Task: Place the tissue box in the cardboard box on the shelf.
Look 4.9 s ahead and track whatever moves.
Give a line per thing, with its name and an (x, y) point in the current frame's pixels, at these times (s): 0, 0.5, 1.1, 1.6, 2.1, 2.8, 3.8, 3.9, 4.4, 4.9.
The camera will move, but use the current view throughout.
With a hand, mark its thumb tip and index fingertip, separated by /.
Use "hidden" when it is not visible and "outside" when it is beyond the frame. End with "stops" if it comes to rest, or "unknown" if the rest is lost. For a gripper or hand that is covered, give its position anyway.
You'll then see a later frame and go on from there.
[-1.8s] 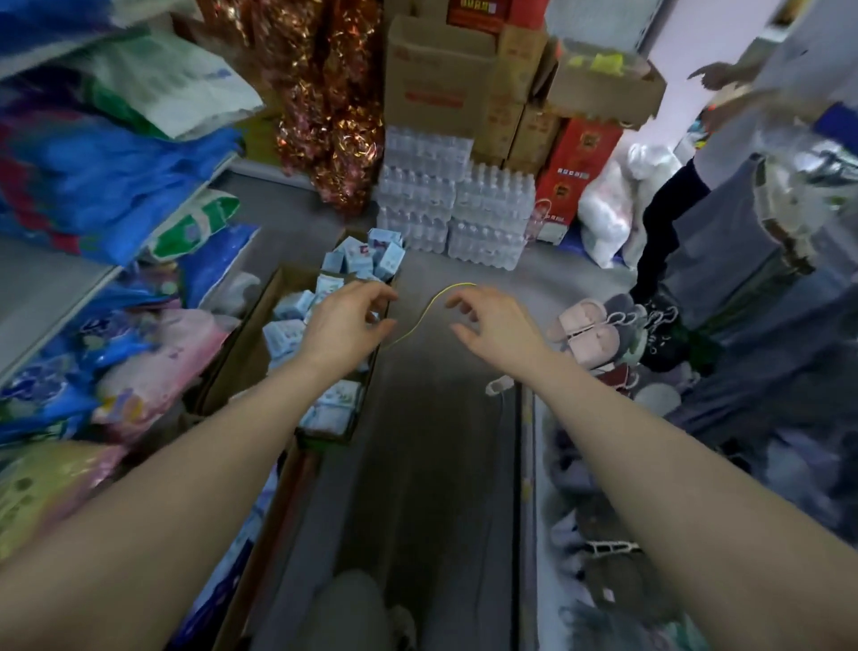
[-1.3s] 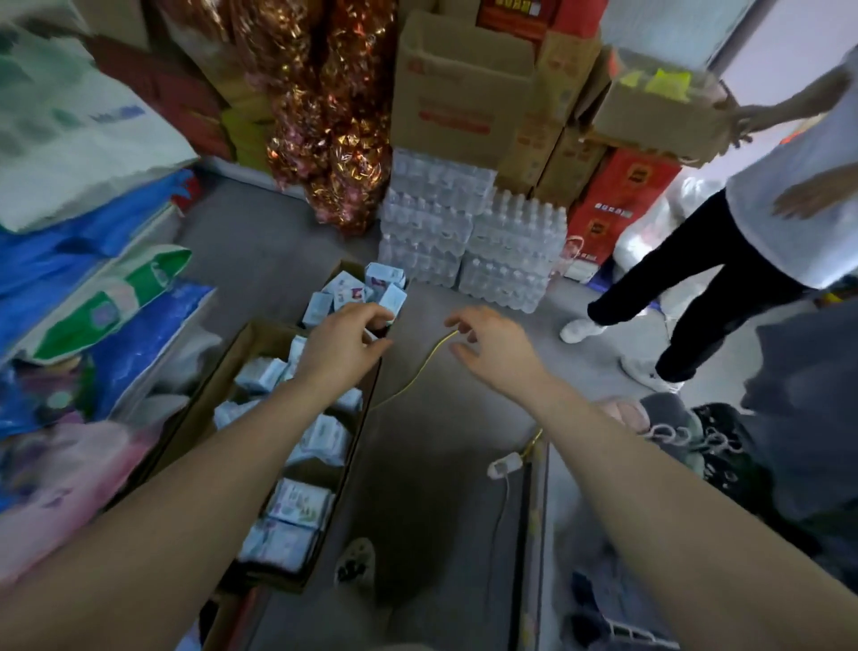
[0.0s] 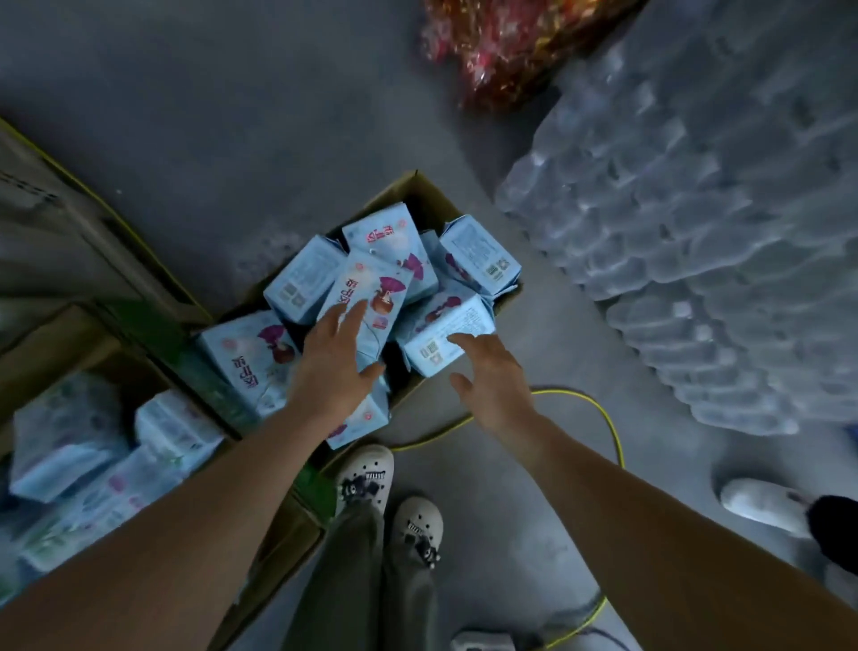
small light-blue tissue pack with cartoon girl: (367, 301) (375, 294) (366, 298) (231, 379) hidden hidden hidden hidden hidden hidden
large light-blue tissue pack with cartoon girl: (445, 329) (441, 323) (448, 330) (435, 344) hidden hidden hidden hidden hidden hidden
left hand: (380, 362)/(357, 299) (392, 330)/(357, 272) (383, 334)/(340, 273) (273, 455)/(161, 355) unknown
right hand: (453, 379)/(451, 337) (423, 320)/(476, 289) (436, 323)/(502, 288) (392, 407)/(465, 263) unknown

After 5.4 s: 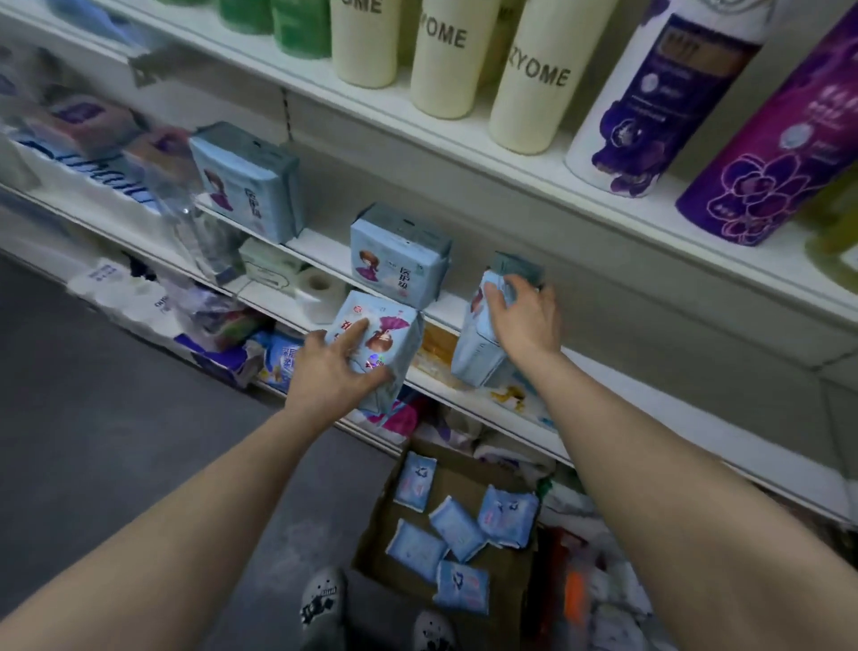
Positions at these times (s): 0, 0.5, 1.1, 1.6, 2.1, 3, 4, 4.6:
small light-blue tissue pack with cartoon girl: (375, 344) (369, 326) (348, 326) (385, 344) (398, 341) (192, 276) (362, 313) (525, 301)
large light-blue tissue pack with cartoon girl: (491, 322) (463, 311) (462, 312) (477, 347) (489, 357) (275, 269) (452, 343) (603, 363)
left hand: (390, 365)/(360, 321) (384, 343)/(357, 302) (364, 339)/(334, 302) (405, 360)/(372, 316) (415, 361)/(390, 315) (196, 288)/(174, 259) (350, 322)/(355, 287) (531, 307)/(515, 279)
right hand: (495, 287)/(504, 285) (470, 334)/(486, 263) (451, 321)/(490, 283) (492, 309)/(511, 333) (514, 302)/(516, 331) (282, 293)/(320, 282) (475, 364)/(522, 317) (601, 385)/(662, 386)

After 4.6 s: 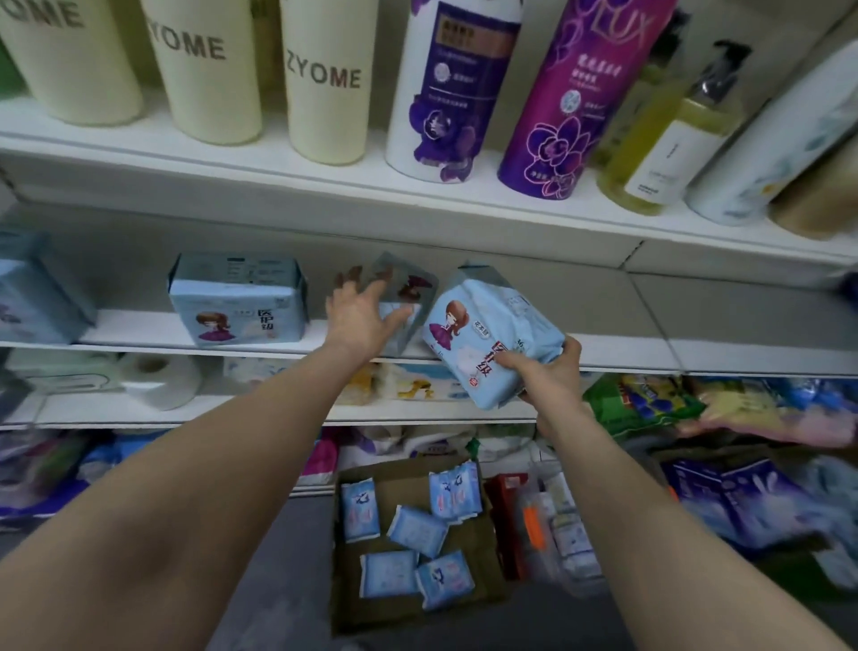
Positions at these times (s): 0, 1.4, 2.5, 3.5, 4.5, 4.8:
small light-blue tissue pack with cartoon girl: (398, 302) (356, 294) (356, 294) (379, 288) (444, 293) (461, 311)
large light-blue tissue pack with cartoon girl: (491, 337) (69, 315) (136, 287) stops
left hand: (408, 308)/(381, 285) outside (66, 325)/(37, 279) (239, 320)/(253, 307) (418, 337)/(418, 305) (434, 337)/(435, 305)
right hand: (497, 357)/(541, 335) (101, 328)/(126, 265) (168, 296)/(193, 271) (379, 306)/(388, 280) (429, 280)/(451, 287) (482, 314)/(489, 304)

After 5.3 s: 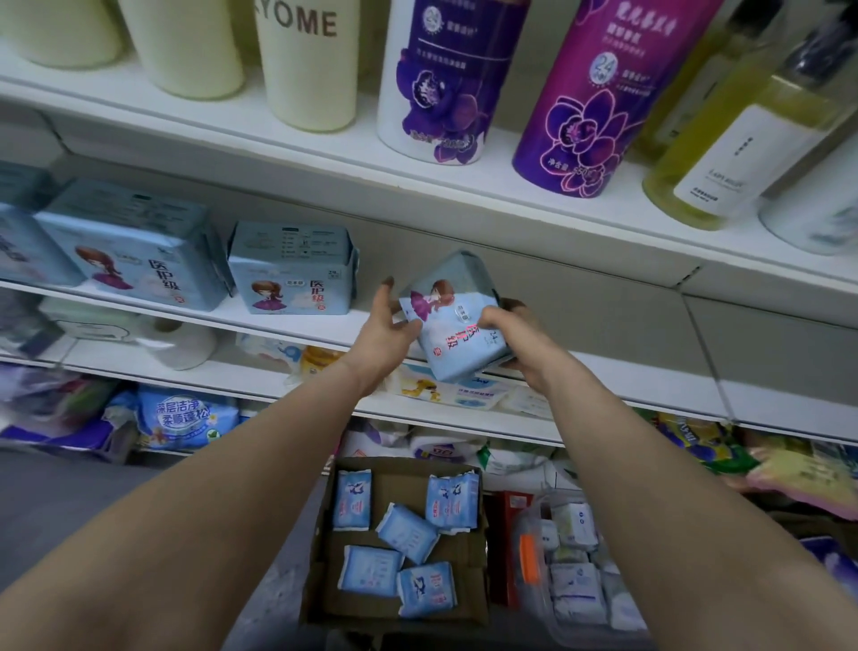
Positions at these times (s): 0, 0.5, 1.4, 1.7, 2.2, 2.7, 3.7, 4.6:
small light-blue tissue pack with cartoon girl: (456, 315) (423, 304) (407, 306) (409, 307) (417, 308) (417, 308) hidden hidden
small light-blue tissue pack with cartoon girl: (292, 268) (292, 268) (298, 281) (292, 280) (271, 290) hidden hidden hidden
left hand: (419, 322)/(396, 281) (363, 327)/(378, 292) (309, 297)/(325, 232) (314, 300)/(329, 234) (416, 370)/(436, 318) outside outside outside
right hand: (479, 322)/(480, 314) (440, 308)/(434, 262) (411, 320)/(404, 260) (407, 321)/(405, 257) (503, 400)/(501, 326) outside outside outside

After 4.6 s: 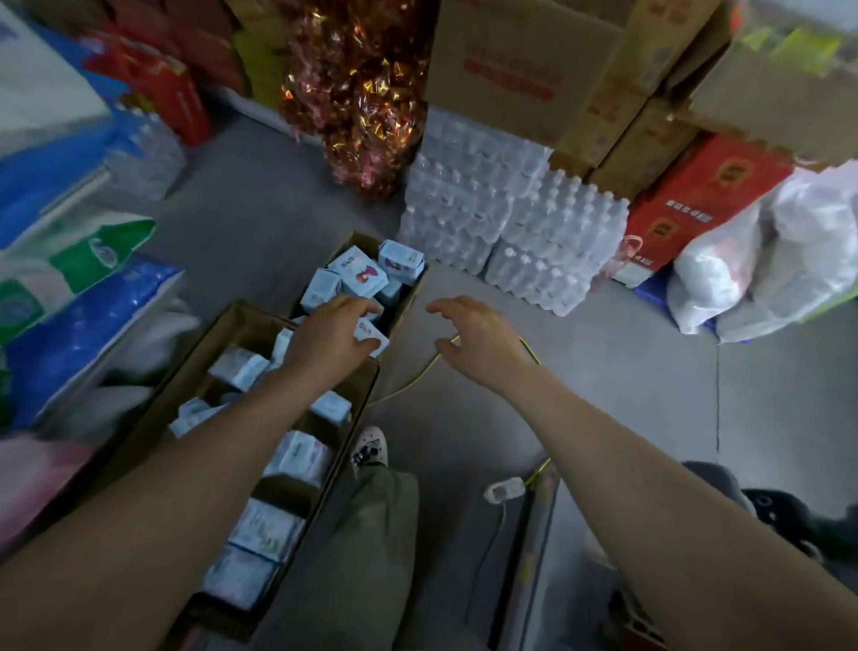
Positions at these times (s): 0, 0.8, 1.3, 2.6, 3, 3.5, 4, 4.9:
small light-blue tissue pack with cartoon girl: (320, 289) (320, 289) (324, 279) (321, 259) (297, 246) (202, 322) outside hidden
large light-blue tissue pack with cartoon girl: (358, 271) (358, 271) (354, 270) (376, 262) (360, 225) (294, 262) outside hidden
left hand: (379, 345)/(377, 311) (354, 297)/(342, 282) (333, 290)/(312, 266) (324, 266)/(292, 245) (299, 245)/(253, 229) (201, 316)/(116, 328) outside unknown
right hand: (440, 344)/(431, 308) (384, 281)/(374, 265) (355, 273)/(346, 249) (372, 253)/(382, 235) (364, 212)/(373, 200) (305, 255)/(306, 224) outside unknown

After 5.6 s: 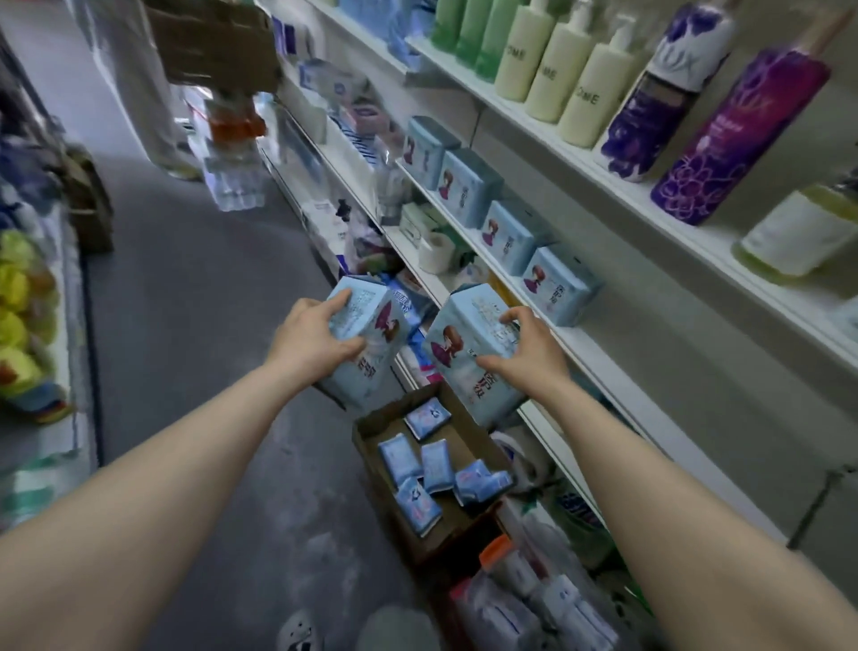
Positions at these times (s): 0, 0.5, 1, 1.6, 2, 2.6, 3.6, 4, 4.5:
small light-blue tissue pack with cartoon girl: (362, 341) (357, 214) (347, 164) (355, 143) (358, 147) (396, 140) (483, 230) (489, 226) (493, 224)
large light-blue tissue pack with cartoon girl: (479, 352) (432, 237) (404, 162) (409, 143) (420, 147) stops
small light-blue tissue pack with cartoon girl: (515, 235) (515, 235) (515, 235) (515, 235) (515, 235) (515, 235) (515, 235) (521, 220) (525, 214)
large light-blue tissue pack with cartoon girl: (429, 152) (429, 152) (429, 152) (442, 133) (453, 137) stops
left hand: (360, 338)/(344, 285) (357, 210)/(352, 178) (347, 158)/(345, 136) (354, 138)/(359, 123) (356, 141)/(365, 127) (382, 132)/(397, 123) (460, 227)/(474, 217) (467, 223)/(477, 211) (468, 226)/(476, 213)
right hand: (476, 359)/(500, 323) (427, 236)/(447, 212) (398, 163)/(412, 144) (402, 143)/(416, 127) (424, 145)/(430, 129) (397, 121)/(414, 150) (473, 242)/(517, 228) (484, 239)/(524, 224) (489, 233)/(533, 216)

